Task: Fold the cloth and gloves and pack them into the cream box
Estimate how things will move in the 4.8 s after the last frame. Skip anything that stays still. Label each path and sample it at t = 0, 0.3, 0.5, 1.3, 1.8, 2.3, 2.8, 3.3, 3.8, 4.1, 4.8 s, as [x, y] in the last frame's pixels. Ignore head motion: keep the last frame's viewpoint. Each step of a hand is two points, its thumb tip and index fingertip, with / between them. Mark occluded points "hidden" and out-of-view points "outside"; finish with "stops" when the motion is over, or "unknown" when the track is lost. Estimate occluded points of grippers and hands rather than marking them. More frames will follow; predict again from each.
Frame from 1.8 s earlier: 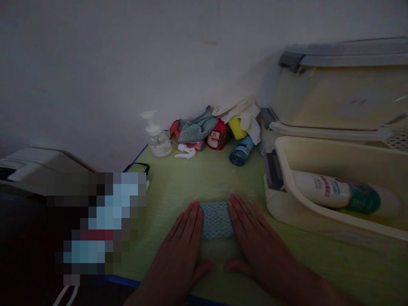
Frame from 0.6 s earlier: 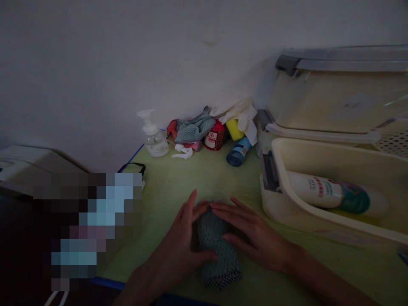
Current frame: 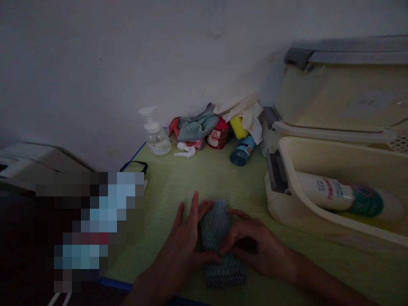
teal patterned cloth: [221, 244] [221, 245] [222, 245] [222, 245] [221, 247] [224, 235] [229, 232] [228, 229] [229, 231] [230, 238] [231, 237]
left hand: [216, 251]/[198, 190] [212, 246]/[202, 192] [205, 251]/[204, 206] [221, 279]/[215, 214] [198, 235]/[195, 209] [212, 236]/[196, 203] [222, 244]/[221, 224] [219, 246]/[224, 222] [220, 244]/[223, 225] [222, 243]/[218, 231] [229, 242]/[221, 219]
right hand: [225, 244]/[223, 245] [226, 228]/[218, 203] [226, 228]/[217, 205] [226, 280]/[217, 205] [233, 235]/[227, 211] [233, 238]/[236, 223] [233, 252]/[230, 218] [236, 247]/[227, 207] [240, 244]/[224, 222] [237, 244]/[226, 228] [239, 239]/[229, 214]

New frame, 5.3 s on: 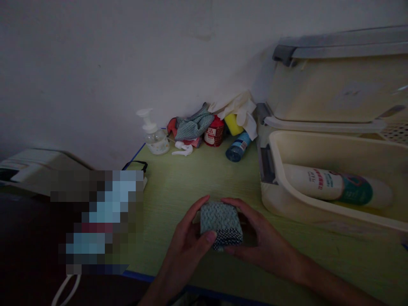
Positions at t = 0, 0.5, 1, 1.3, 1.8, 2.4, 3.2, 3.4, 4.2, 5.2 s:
teal patterned cloth: [221, 224] [224, 228] [225, 245] [227, 247] [226, 259] [218, 242] [220, 230] [223, 228] [226, 213] [228, 219]
left hand: [216, 228]/[209, 199] [223, 243]/[212, 206] [217, 224]/[219, 217] [218, 225]/[221, 215] [211, 229]/[219, 227] [204, 233]/[222, 242] [216, 225]/[215, 217] [216, 227]/[215, 214] [215, 227]/[207, 218] [211, 226]/[212, 232]
right hand: [224, 248]/[220, 202] [229, 247]/[219, 206] [226, 223]/[217, 224] [225, 227]/[218, 225] [229, 233]/[217, 225] [231, 243]/[227, 234] [225, 235]/[224, 222] [223, 228]/[226, 221] [231, 220]/[233, 214] [228, 228]/[224, 200]

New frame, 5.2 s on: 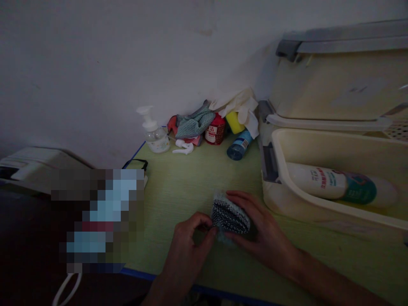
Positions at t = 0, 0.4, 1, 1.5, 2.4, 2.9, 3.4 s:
teal patterned cloth: [229, 218] [233, 216] [227, 226] [223, 226] [225, 223] [216, 227] [219, 215]
left hand: [212, 224]/[213, 231] [206, 217]/[206, 226] [206, 217]/[202, 216] [212, 216]/[204, 206] [230, 217]/[226, 209] unknown
right hand: [229, 227]/[225, 198] [245, 208]/[242, 207] [238, 219]/[236, 220] [230, 226]/[223, 221] [244, 223]/[227, 207] [232, 232]/[217, 212] [243, 244]/[227, 229]

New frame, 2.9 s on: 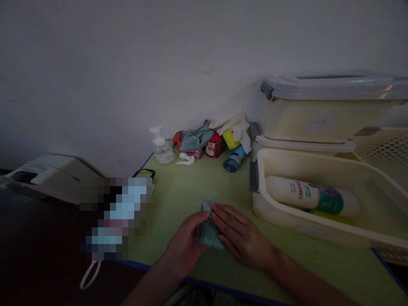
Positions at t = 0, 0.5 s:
teal patterned cloth: [209, 228] [211, 217]
right hand: [222, 232]/[210, 216] [229, 240]/[217, 229]

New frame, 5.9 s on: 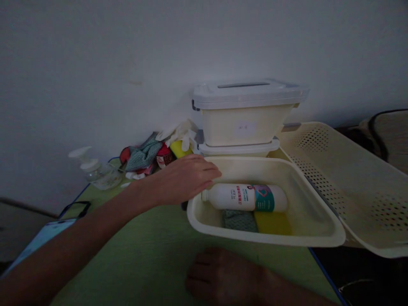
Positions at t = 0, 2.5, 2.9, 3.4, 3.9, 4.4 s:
white rubber gloves: [182, 133] [150, 226] [151, 221] [153, 227] stops
smartphone: [40, 242] [40, 242] [40, 242] [40, 242] [11, 276] [19, 254]
left hand: [212, 179]/[217, 180] [157, 211]/[157, 216] [157, 211]/[161, 214] [124, 237]/[128, 210] [43, 289]/outside [35, 265]/outside
right hand: [194, 291]/[197, 288] [166, 217]/[170, 202] [164, 220]/[166, 211] [159, 228]/[171, 210] stops

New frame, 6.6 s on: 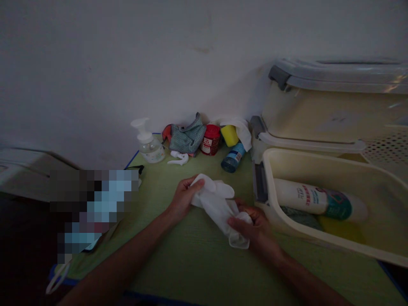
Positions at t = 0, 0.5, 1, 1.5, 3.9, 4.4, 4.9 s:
white rubber gloves: [221, 208] [219, 211] [231, 231] [235, 224] [217, 221] [219, 224] [219, 226]
left hand: [208, 180]/[207, 187] [203, 176]/[196, 185] [220, 206]/[216, 196] [223, 213]/[217, 215] unknown
right hand: [229, 215]/[236, 226] [227, 215]/[227, 205] unknown

